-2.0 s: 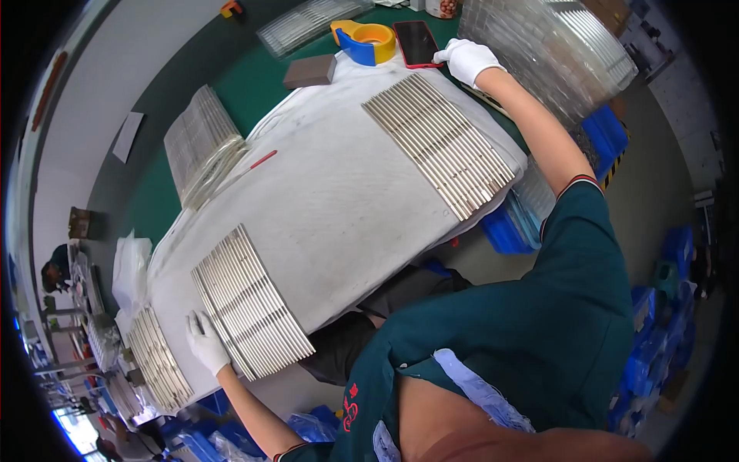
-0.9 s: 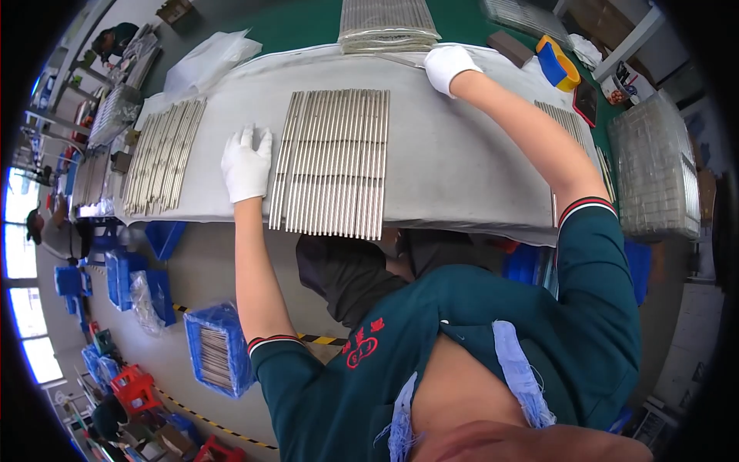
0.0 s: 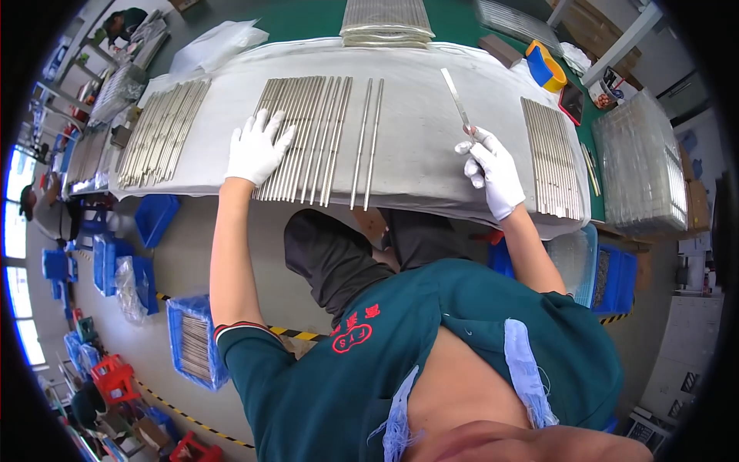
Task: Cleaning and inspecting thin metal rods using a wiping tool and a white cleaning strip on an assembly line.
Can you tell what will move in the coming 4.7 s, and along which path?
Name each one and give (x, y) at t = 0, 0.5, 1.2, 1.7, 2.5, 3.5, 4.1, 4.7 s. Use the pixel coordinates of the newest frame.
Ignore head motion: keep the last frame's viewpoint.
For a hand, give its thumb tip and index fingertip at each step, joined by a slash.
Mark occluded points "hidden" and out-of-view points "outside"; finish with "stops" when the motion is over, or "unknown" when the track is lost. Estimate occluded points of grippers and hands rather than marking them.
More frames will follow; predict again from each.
flat metal file with red handle: (462, 113) (468, 127) (442, 128) (448, 172) (432, 193) (430, 185) (446, 195) (450, 203)
row of thin metal rods: (298, 136) (278, 136) stops
thin metal rod: (374, 143) (374, 143) (367, 130) (363, 226) (366, 228) stops
left hand: (295, 135)/(283, 112) (338, 155)/(332, 138) (371, 113)/(369, 116) (383, 209)/(386, 210) (389, 211)/(386, 207) (395, 215)/(395, 209) (390, 220)/(390, 211) (395, 218)/(396, 208)
right hand: (472, 138)/(462, 126) (476, 154)/(470, 130) (458, 160)/(453, 135) (472, 200)/(456, 176) (459, 220)/(442, 195) (459, 211)/(436, 190) (467, 222)/(453, 195) (472, 230)/(452, 209)

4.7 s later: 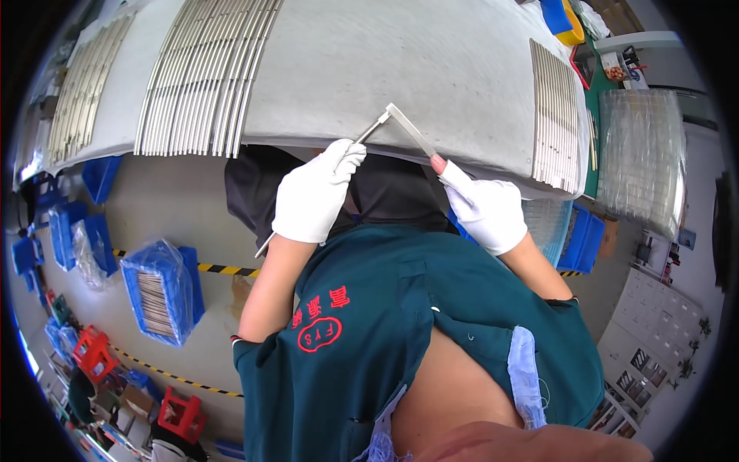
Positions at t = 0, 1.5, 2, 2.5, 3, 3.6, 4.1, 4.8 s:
flat metal file with red handle: (425, 144) (422, 123) (405, 144) (427, 135) (390, 119) (381, 123) stops
thin metal rod: (320, 181) (340, 174) (340, 176) (341, 177) (352, 180) stops
left hand: (355, 162)/(357, 148) (362, 158)/(366, 153) (360, 155)/(371, 151) stops
right hand: (451, 185)/(430, 157) (439, 168)/(428, 129) (437, 184)/(418, 144) (451, 180)/(435, 144) (419, 174)/(405, 126) (414, 174)/(394, 129) (411, 168)/(390, 125) (412, 167)/(392, 126)

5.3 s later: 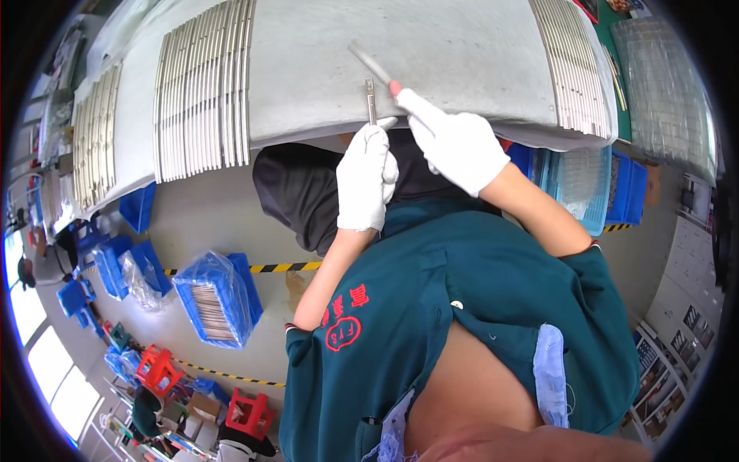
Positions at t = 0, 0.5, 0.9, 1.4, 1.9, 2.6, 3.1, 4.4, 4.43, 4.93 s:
flat metal file with red handle: (388, 81) (552, 75) (553, 41) (503, 2) (534, 14) (437, 104) (437, 116) (432, 115) stops
thin metal rod: (375, 162) (491, 101) (502, 16) (507, 17) (544, 46) (536, 34) stops
thin metal rod: hidden hidden (274, 58) (316, 50) (376, 143) (345, 169) (350, 163) stops
thin metal rod: hidden hidden (260, 61) (284, 59) (279, 76) stops
left hand: (378, 133)/(390, 125) (401, 127)/(371, 89) (317, 70)/(288, 65) (314, 24)/(309, 30) (388, 105)/(407, 116) (373, 128)/(381, 134) (375, 128)/(382, 133) (378, 147)/(383, 133) (376, 150)/(381, 136) (374, 128)/(381, 132)
right hand: (423, 131)/(397, 88) (570, 67)/(535, 70) (542, 80)/(545, 59) (500, 27)/(485, 7) (539, 60)/(525, 28) (477, 147)/(452, 111) (476, 146)/(442, 117) (468, 146)/(435, 115) stops

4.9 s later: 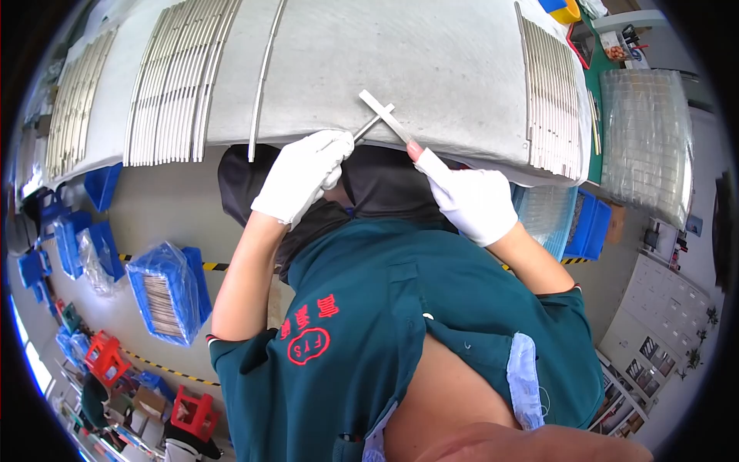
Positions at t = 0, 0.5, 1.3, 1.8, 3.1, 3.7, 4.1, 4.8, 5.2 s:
flat metal file with red handle: (403, 134) (392, 116) (391, 118) (415, 106) (389, 100) (386, 110) (426, 90) (522, 48) (519, 57)
thin metal rod: (318, 171) (316, 171) (316, 171) (331, 176) (348, 173) (349, 177) (346, 176) (530, 76) (515, 65)
thin metal rod: (262, 74) (262, 74) (262, 74) (262, 74) (262, 74) (262, 74) (262, 74) (265, 55) (315, 49)
left hand: (346, 140)/(352, 144) (347, 142)/(353, 147) (345, 138)/(351, 145) (349, 147)/(358, 148) (354, 149)/(363, 143) (355, 150)/(364, 144) (360, 157)/(370, 150) (292, 40)/(269, 39) (320, 52)/(320, 48)
right hand: (438, 173)/(411, 138) (434, 163)/(403, 128) (430, 163)/(399, 125) (435, 156)/(419, 117) (415, 156)/(400, 109) (414, 166)/(393, 125) (424, 150)/(417, 108) (537, 110)/(533, 97) (518, 91)/(507, 71)

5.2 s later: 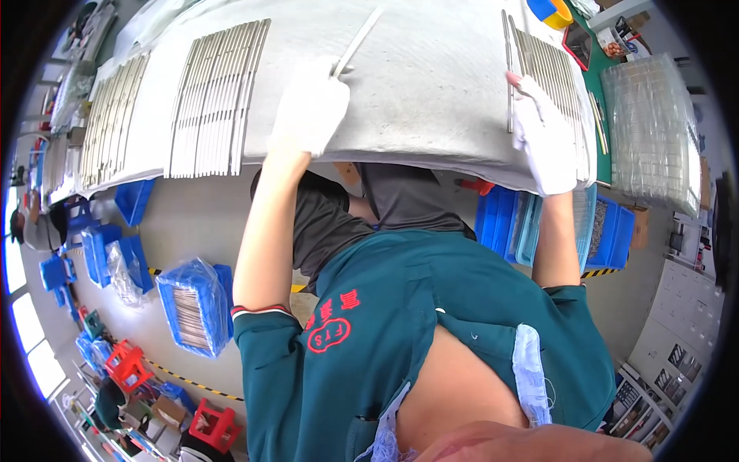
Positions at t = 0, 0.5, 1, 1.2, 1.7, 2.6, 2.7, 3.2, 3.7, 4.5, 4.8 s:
flat metal file with red handle: (512, 67) (450, 98) (404, 150) (400, 150) (408, 142) (411, 130) (417, 141) (398, 149) (399, 134) (385, 135) (424, 142)
thin metal rod: (333, 79) (328, 188) (322, 195) (322, 197) (320, 197) (324, 196) (325, 196) (328, 192) (327, 193) (334, 190) (354, 196)
left hand: (337, 80)/(336, 77) (348, 182)/(354, 168) (354, 179)/(352, 161) (353, 180)/(352, 163) (354, 178)/(354, 160) (357, 176)/(353, 158) (357, 176)/(354, 159) (354, 169)/(355, 161) (353, 167)/(355, 160) (358, 173)/(359, 162) (368, 170)/(378, 166)
right hand: (515, 100)/(504, 82) (474, 145)/(458, 108) (439, 183)/(412, 153) (436, 184)/(410, 156) (442, 177)/(417, 150) (439, 170)/(418, 138) (445, 180)/(425, 148) (438, 185)/(406, 156) (437, 174)/(406, 146) (426, 176)/(398, 150) (445, 189)/(428, 154)

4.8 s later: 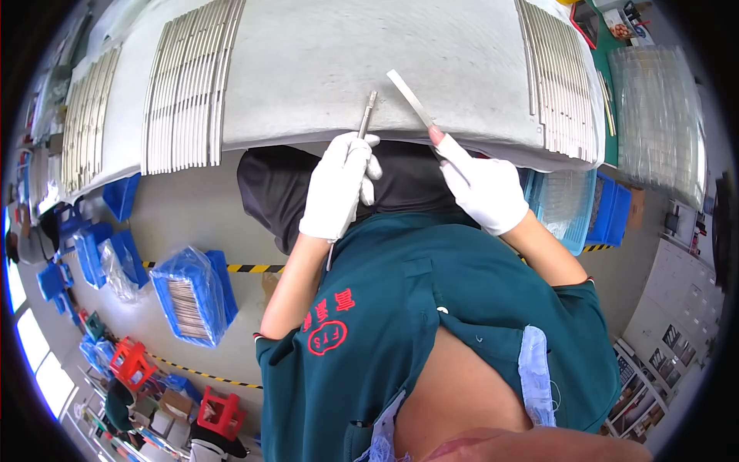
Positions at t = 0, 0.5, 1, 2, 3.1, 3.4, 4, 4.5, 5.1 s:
flat metal file with red handle: (425, 117) (391, 110) (387, 107) (391, 86) (530, 59) (480, 7) (439, 80) (414, 121) (397, 107)
thin metal rod: (349, 176) (355, 170) (356, 171) (356, 170) (484, 48) (478, 45) (521, 50) stops
thin metal rod: hidden hidden hidden hidden (272, 60) (301, 40) (331, 172) (321, 177) (318, 174)
left hand: (364, 148)/(375, 144) (372, 148)/(375, 142) (365, 139)/(375, 140) (366, 142)/(377, 136) (299, 32)/(279, 29) (309, 27)/(303, 30) (354, 150)/(364, 150) (353, 140)/(358, 141) (359, 149)/(359, 138)
right hand: (448, 168)/(430, 131) (424, 164)/(399, 121) (421, 169)/(398, 116) (408, 157)/(392, 112) (520, 108)/(524, 82) (485, 42)/(461, 18) (465, 134)/(449, 86) (454, 159)/(428, 124) (444, 155)/(412, 121)

